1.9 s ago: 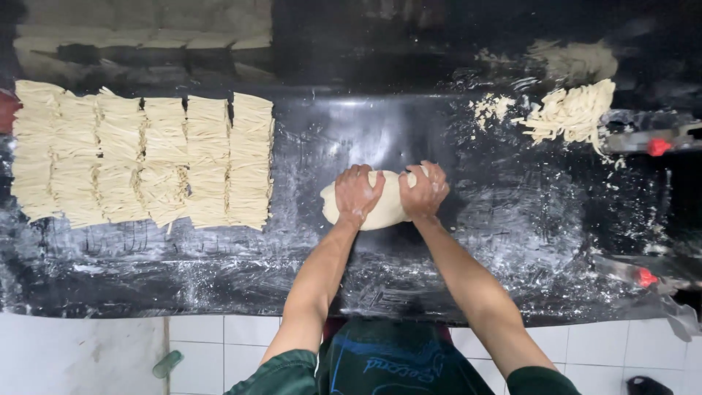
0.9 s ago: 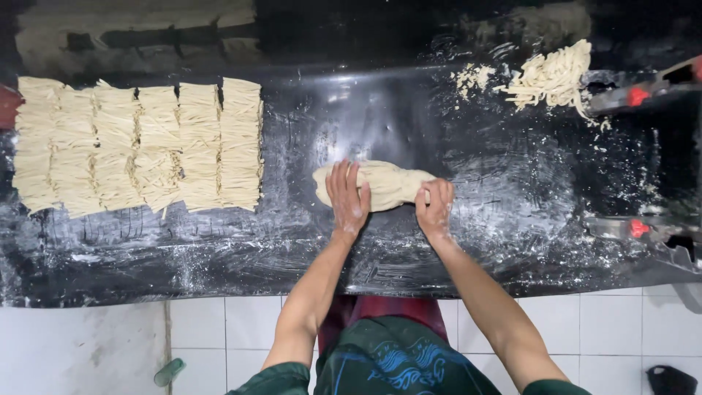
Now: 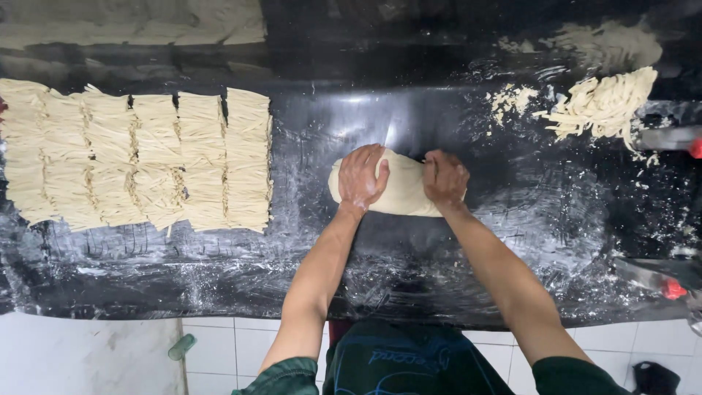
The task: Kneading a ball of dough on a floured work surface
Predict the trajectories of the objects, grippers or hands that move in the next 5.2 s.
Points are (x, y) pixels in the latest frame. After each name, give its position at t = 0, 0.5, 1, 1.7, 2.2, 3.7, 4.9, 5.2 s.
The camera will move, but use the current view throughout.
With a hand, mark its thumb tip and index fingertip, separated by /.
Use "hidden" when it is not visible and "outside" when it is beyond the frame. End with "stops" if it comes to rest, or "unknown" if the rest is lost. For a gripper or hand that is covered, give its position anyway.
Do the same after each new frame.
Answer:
large cream-colored lump of dough: (398, 184) (397, 171) (396, 193) (396, 169) (396, 192) (395, 164) (394, 189) (392, 187)
left hand: (387, 162)/(384, 149) (376, 121)/(371, 125) (377, 186)/(358, 164) (384, 129)/(380, 127) (388, 197)/(368, 162) (373, 156)/(367, 150) (398, 144)/(386, 163) (392, 138)/(383, 157)
right hand: (432, 153)/(432, 157) (419, 150)/(420, 148) (378, 235)/(408, 174) (387, 168)/(404, 147) (388, 204)/(407, 160) (420, 146)/(422, 149) (401, 147)/(411, 165) (403, 140)/(410, 162)

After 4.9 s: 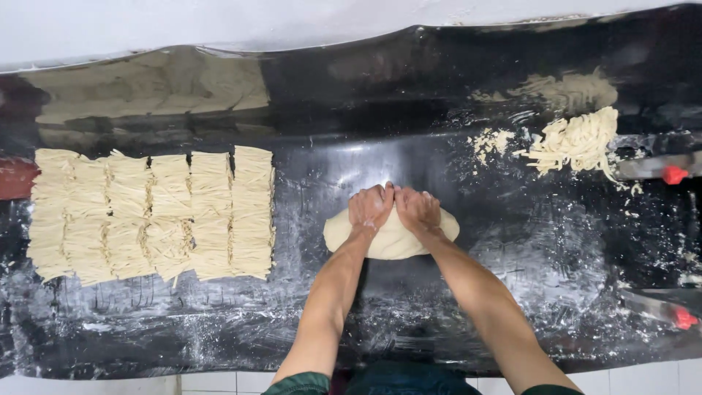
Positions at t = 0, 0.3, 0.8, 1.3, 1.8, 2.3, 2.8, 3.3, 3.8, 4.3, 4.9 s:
large cream-colored lump of dough: (392, 228) (390, 227) (396, 274) (393, 270) (392, 241) (392, 270) (391, 270) (393, 232) (391, 256) (394, 230) (397, 195)
left hand: (392, 186)/(383, 205) (386, 180)/(379, 198) (391, 269)/(389, 260) (390, 252)/(392, 249) (382, 185)/(381, 188) (392, 241)/(386, 229) (389, 283)/(383, 254) (389, 197)/(382, 206) (387, 266)/(378, 242) (396, 241)/(390, 216) (392, 169)/(385, 174)
right hand: (396, 189)/(407, 205) (397, 182)/(405, 202) (404, 273)/(408, 267) (395, 248)/(396, 246) (395, 186)/(399, 197) (391, 243)/(397, 248) (389, 285)/(400, 257) (398, 200)/(406, 206) (401, 261)/(407, 240) (395, 239)/(403, 215) (405, 159)/(413, 173)

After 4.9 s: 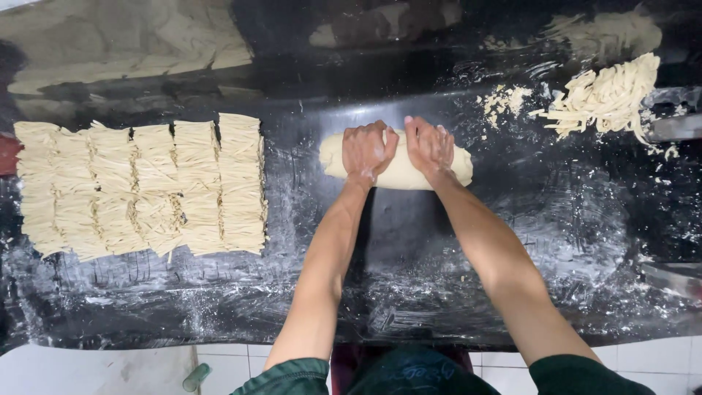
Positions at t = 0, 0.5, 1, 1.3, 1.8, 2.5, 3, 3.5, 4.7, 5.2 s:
large cream-colored lump of dough: (396, 160) (399, 217) (396, 243) (399, 217) (400, 195) (402, 206) (405, 173) (400, 182) (403, 197) (398, 214)
left hand: (390, 131)/(383, 137) (392, 191)/(383, 199) (378, 247)/(365, 219) (374, 210)/(368, 190) (361, 168)/(359, 172) (389, 206)/(366, 181) (371, 151)/(367, 154) (348, 166)/(348, 171) (388, 161)/(383, 169) (377, 191)/(378, 190)
right hand: (405, 120)/(415, 136) (404, 186)/(409, 194) (398, 252)/(411, 226) (401, 212)/(411, 189) (415, 153)/(421, 161) (411, 221)/(427, 190) (440, 150)/(440, 149) (447, 160)/(445, 170) (411, 155)/(416, 168) (407, 189)/(406, 187)

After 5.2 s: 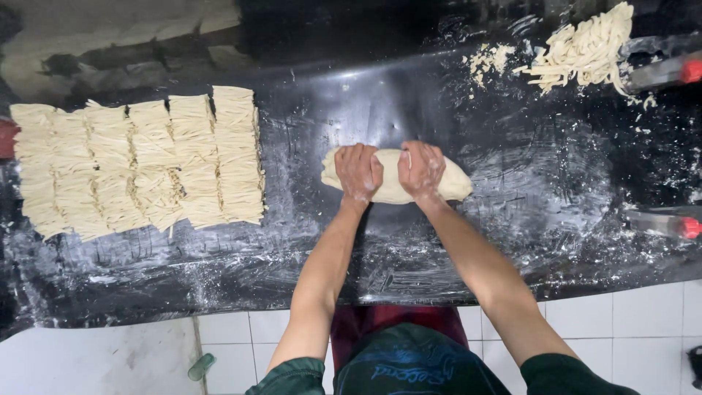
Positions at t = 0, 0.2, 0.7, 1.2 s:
large cream-colored lump of dough: (396, 177) (396, 196) (393, 213) (395, 183)
left hand: (375, 155)/(375, 156) (379, 181)/(372, 187) (390, 207)/(381, 191) (382, 139)/(373, 164)
right hand: (404, 151)/(402, 150) (397, 191)/(402, 185) (407, 207)/(410, 192) (421, 150)/(425, 158)

